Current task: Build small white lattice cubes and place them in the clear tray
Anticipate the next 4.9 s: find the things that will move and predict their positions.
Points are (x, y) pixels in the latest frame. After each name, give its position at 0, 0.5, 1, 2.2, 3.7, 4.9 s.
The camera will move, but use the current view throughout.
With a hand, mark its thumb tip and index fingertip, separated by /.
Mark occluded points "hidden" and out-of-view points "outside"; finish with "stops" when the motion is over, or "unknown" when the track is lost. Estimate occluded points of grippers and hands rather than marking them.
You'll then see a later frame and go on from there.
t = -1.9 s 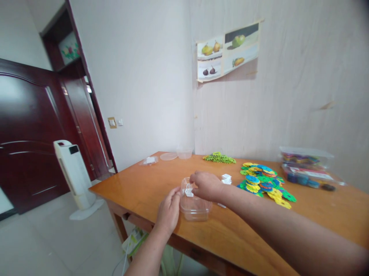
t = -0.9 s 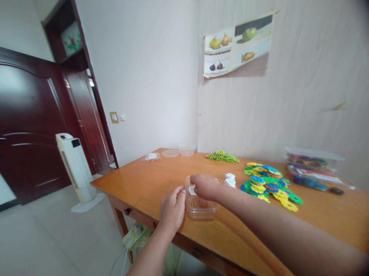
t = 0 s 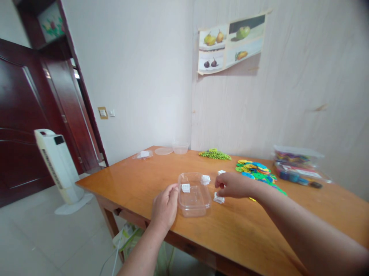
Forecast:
white lattice piece: (219, 197) (217, 195) (193, 177) (176, 190) (186, 186) (186, 187)
right hand: (220, 194)/(218, 190) (220, 197)/(218, 192) (194, 181)/(195, 177) (182, 193)/(177, 188) (190, 181)/(191, 180) (220, 196)/(218, 192)

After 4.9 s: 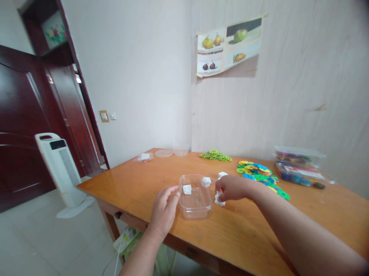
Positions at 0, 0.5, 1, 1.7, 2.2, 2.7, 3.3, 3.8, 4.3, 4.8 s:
white lattice piece: (218, 196) (191, 182) (177, 192) (187, 181) (186, 187) (187, 189) (189, 187) stops
left hand: (177, 193)/(179, 188) (177, 192)/(180, 189) (174, 193)/(178, 195) (173, 193)/(177, 193) (178, 196)/(179, 194) (178, 196)/(179, 193) (179, 197)/(181, 193) (179, 197)/(180, 193) (181, 198)/(181, 188) (182, 199)/(182, 188)
right hand: (221, 199)/(219, 194) (196, 189)/(192, 182) (184, 197)/(180, 190) (195, 184)/(191, 177) (191, 190)/(189, 184) (194, 187)/(192, 184) unknown

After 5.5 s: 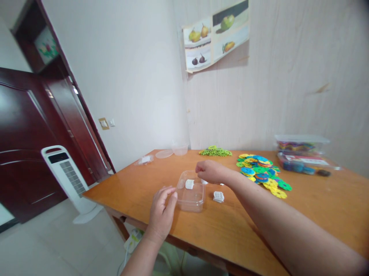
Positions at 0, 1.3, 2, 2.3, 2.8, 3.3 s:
left hand: (175, 195)/(176, 191) (175, 194)/(175, 190) (175, 194)/(176, 191) (174, 194)/(175, 191) (156, 194)/(160, 190) (112, 205)/(118, 201)
right hand: (202, 175)/(198, 175) (217, 194)/(215, 189) (216, 187)/(213, 185) (216, 184)/(213, 184) (215, 179)/(209, 178) (209, 180)/(208, 181)

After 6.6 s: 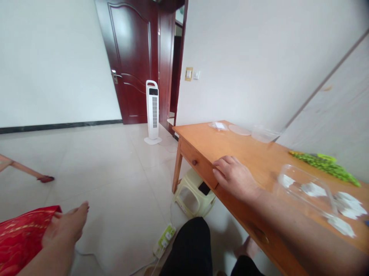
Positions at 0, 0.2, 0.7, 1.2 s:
right hand: (218, 170)/(215, 169) (216, 169)/(213, 168) (213, 164)/(212, 160) (193, 152)/(191, 145)

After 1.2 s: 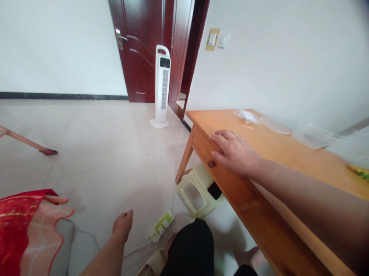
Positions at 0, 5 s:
green and white power strip with cords: (162, 226) (162, 166)
left hand: (135, 211)/(135, 215) (153, 188)/(147, 176)
right hand: (215, 151)/(211, 139) (181, 216)/(184, 219)

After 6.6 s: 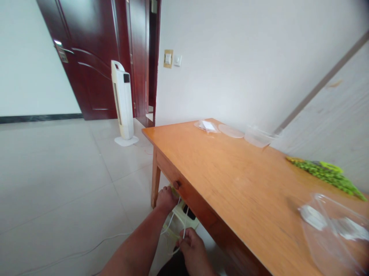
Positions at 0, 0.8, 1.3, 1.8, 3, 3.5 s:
left hand: (179, 199)/(172, 188) (163, 241)/(170, 237) (167, 229)/(172, 223) (197, 201)/(196, 191) (238, 165)/(235, 165) (240, 165)/(234, 165)
right hand: (180, 240)/(180, 240) (176, 235)/(174, 232) outside outside unknown

